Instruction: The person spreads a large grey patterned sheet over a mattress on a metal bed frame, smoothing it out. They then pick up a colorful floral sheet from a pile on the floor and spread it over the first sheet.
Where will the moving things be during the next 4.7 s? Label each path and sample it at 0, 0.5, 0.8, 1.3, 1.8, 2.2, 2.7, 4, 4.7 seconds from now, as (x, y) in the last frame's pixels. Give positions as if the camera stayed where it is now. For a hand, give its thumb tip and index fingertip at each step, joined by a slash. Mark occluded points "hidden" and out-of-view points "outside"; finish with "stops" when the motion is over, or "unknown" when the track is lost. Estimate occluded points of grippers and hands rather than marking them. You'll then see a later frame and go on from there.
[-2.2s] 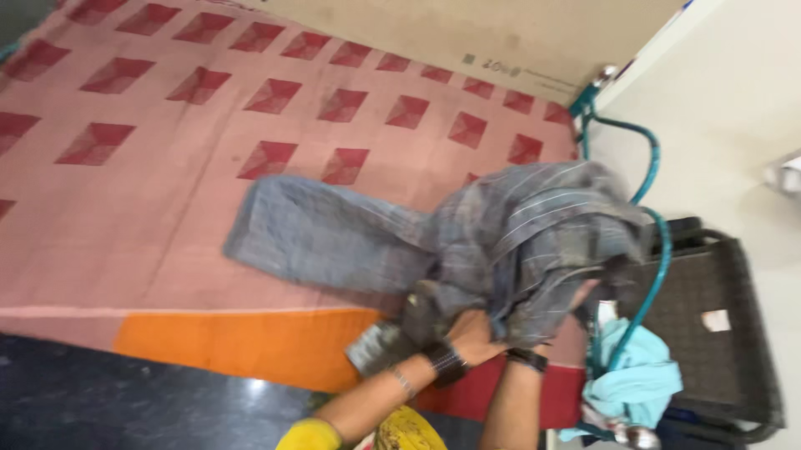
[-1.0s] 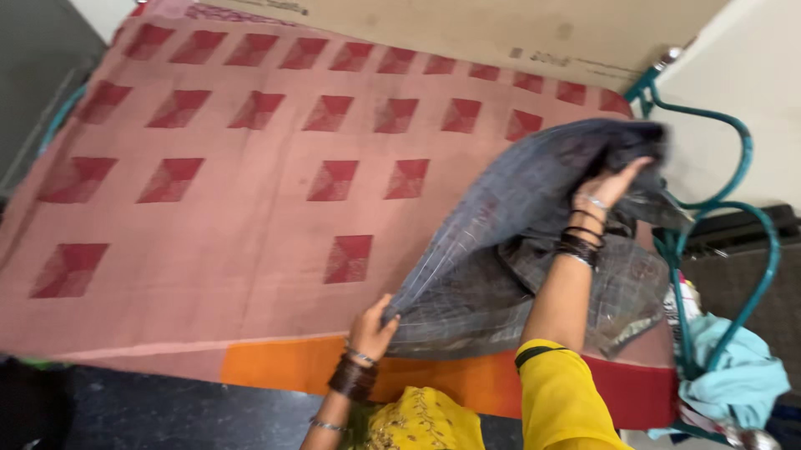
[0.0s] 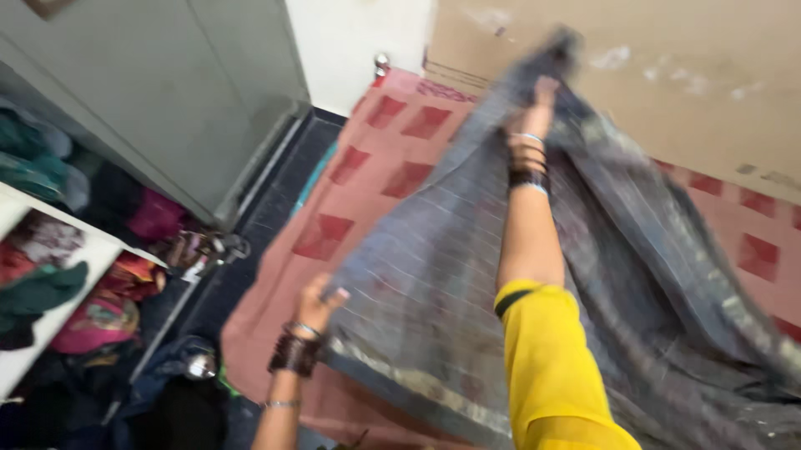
grey checked sheet with gold border: (576, 256) (495, 270) (504, 276) (481, 275) (458, 282) (428, 282) (446, 265) (469, 192) (449, 161)
left hand: (346, 296)/(336, 282) (299, 303)/(291, 300) (314, 323)/(306, 333) (297, 299)/(304, 306) (272, 319)/(282, 331) (261, 325)/(263, 331) (266, 262)/(275, 269) (349, 170)/(350, 174) (424, 86)/(432, 92)
right hand: (565, 100)/(544, 78) (363, 228)/(367, 221) (411, 340)/(406, 340) (341, 342)/(330, 350) (279, 326)/(275, 331) (261, 320)/(253, 332) (283, 307)/(284, 304) (316, 217)/(331, 216) (287, 258)/(313, 260)

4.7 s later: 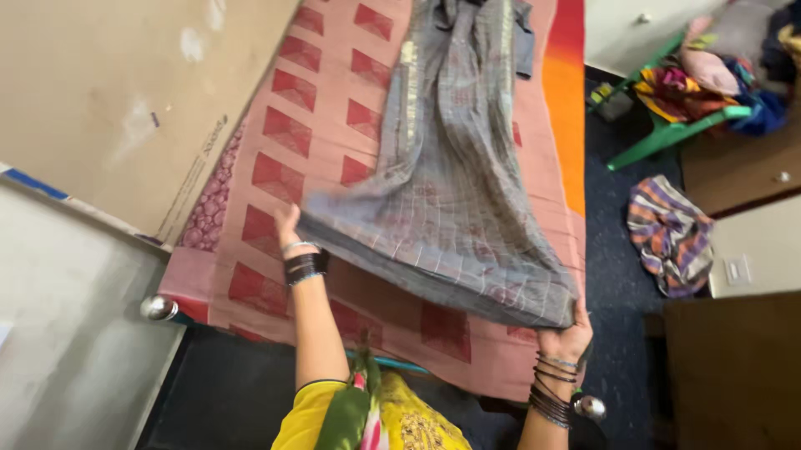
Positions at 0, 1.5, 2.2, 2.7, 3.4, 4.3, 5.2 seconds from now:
grey checked sheet with gold border: (457, 162) (425, 23) (396, 141) (386, 161) (381, 167) (400, 178) (412, 188)
left hand: (294, 207)/(282, 202) (203, 41)/(211, 39) (202, 237)/(212, 240) (240, 269)/(226, 255) (355, 313)/(356, 313) (365, 326)/(360, 323) (382, 350)/(367, 320)
right hand: (586, 298)/(567, 281) (623, 155)/(639, 146) (496, 309)/(496, 318) (513, 329)/(509, 338) (558, 332)/(552, 330) (517, 346)/(509, 334) (498, 356)/(507, 331)

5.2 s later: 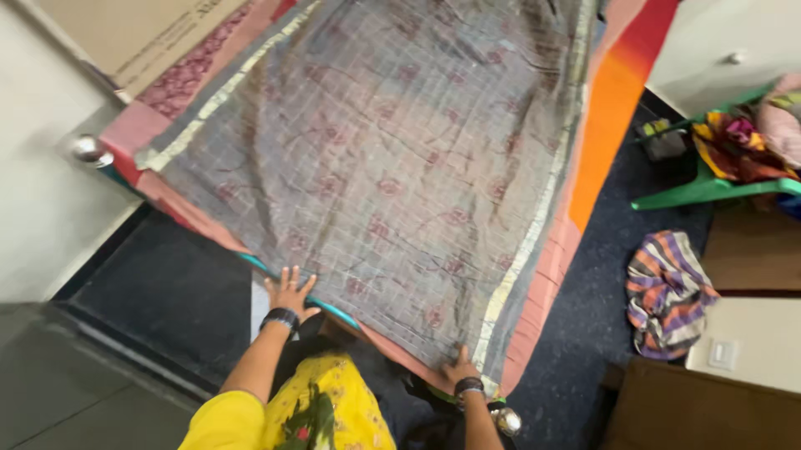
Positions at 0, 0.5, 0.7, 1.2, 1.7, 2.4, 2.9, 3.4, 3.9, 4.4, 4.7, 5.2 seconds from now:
grey checked sheet with gold border: (407, 150) (415, 124) (411, 109) (402, 91) (394, 94) (394, 120) (391, 132) (391, 134) (395, 154) (416, 163) (420, 164) (441, 161)
left hand: (317, 311)/(313, 275) (270, 232)/(263, 222) (237, 205)/(225, 186) (195, 132)/(210, 120) (151, 145)/(180, 119) (275, 232)/(302, 215) (319, 294)/(329, 274) (395, 326)/(404, 308) (419, 384)/(421, 340) (440, 382)/(425, 344) (487, 334)/(470, 304) (511, 329)/(481, 312)
right hand: (437, 357)/(457, 335) (414, 270)/(425, 262) (367, 234)/(371, 215) (312, 214)/(326, 194) (292, 216)/(311, 192) (370, 287)/(395, 270) (462, 357)/(475, 340) (492, 355)/(491, 353) (479, 377)/(488, 353) (494, 379)/(487, 372) (540, 346)/(532, 334) (574, 273)/(564, 263)

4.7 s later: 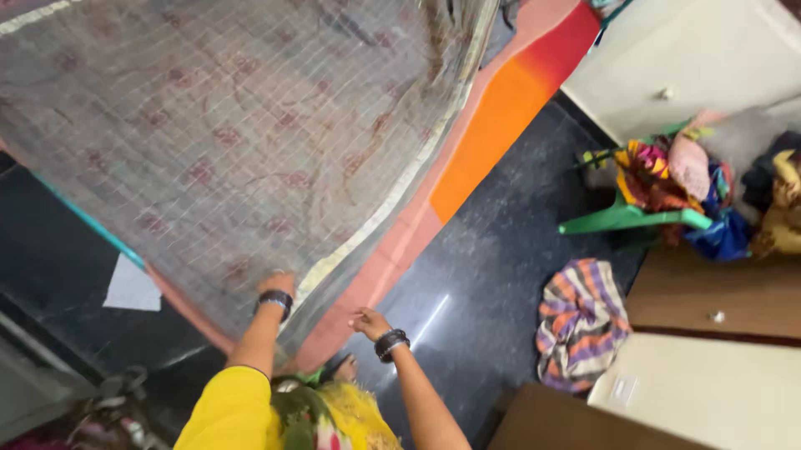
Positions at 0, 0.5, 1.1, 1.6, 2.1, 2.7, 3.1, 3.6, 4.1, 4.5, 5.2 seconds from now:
grey checked sheet with gold border: (244, 112) (272, 116) (276, 97) (276, 97) (276, 97) (403, 23) outside outside (457, 31) (438, 47) (449, 41)
left hand: (304, 305)/(297, 273) (330, 303)/(306, 283) (462, 139)/(455, 127) (512, 77)/(505, 68) (508, 16)/(490, 9) (491, 9)/(477, 9) (541, 11)/(539, 2) (560, 26)/(557, 20) (528, 44)/(519, 44) (533, 44)/(521, 44) (536, 50)/(530, 49)
right hand: (342, 321)/(344, 309) (402, 252)/(398, 243) (488, 133)/(484, 128) (547, 69)/(543, 64) (540, 23)/(533, 22) (541, 1)/(531, 5) outside/(504, 2) outside outside outside (557, 3)/(554, 7)

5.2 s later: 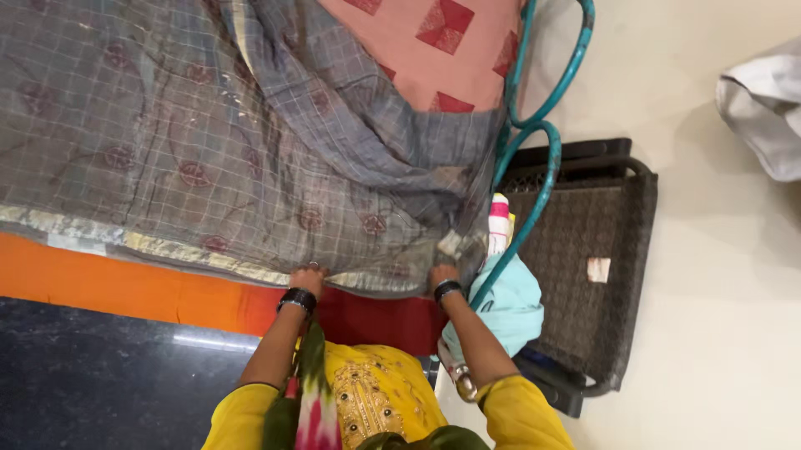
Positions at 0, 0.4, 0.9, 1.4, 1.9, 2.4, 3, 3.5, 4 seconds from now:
grey checked sheet with gold border: (206, 144) (192, 140) (144, 118) (185, 98) (191, 96) (205, 76) (230, 83) (244, 97) (246, 87)
left hand: (321, 278)/(328, 270) (327, 308)/(325, 288) (333, 216)/(326, 208) (405, 121)/(389, 118) (379, 173)/(375, 172) (345, 152)/(342, 152) (356, 203)/(349, 187) (334, 269)/(344, 247) (332, 289)/(331, 284)
right hand: (431, 275)/(432, 275) (409, 271)/(418, 272) (463, 136)/(457, 135) (503, 115)/(504, 124) (406, 194)/(403, 171) outside (426, 210)/(436, 187) (440, 272)/(450, 236) (463, 264)/(468, 244)

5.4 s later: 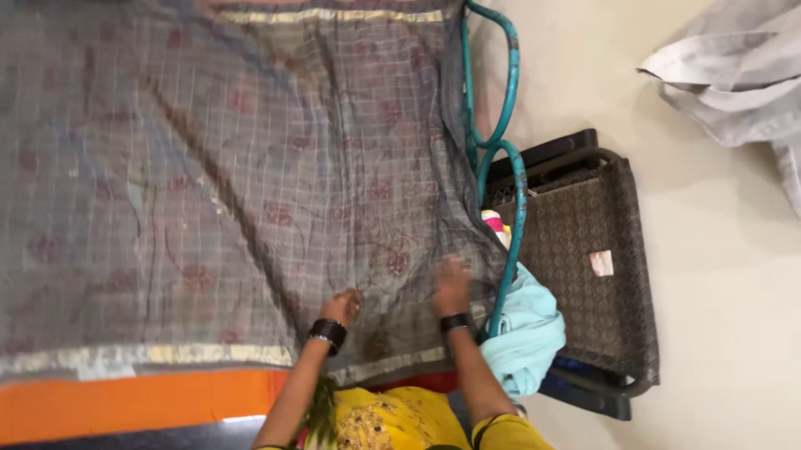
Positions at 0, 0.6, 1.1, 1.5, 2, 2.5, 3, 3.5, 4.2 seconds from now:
grey checked sheet with gold border: (219, 194) (196, 225) (140, 225) (96, 216) (41, 178) outside outside outside outside
left hand: (355, 305)/(359, 297) (323, 329)/(325, 315) (184, 362)/(178, 346) (86, 368)/(82, 352) outside outside outside outside outside
right hand: (442, 279)/(443, 257) (414, 314)/(425, 292) (222, 349)/(243, 309) (126, 342)/(165, 309) (58, 326)/(70, 317) outside outside outside outside

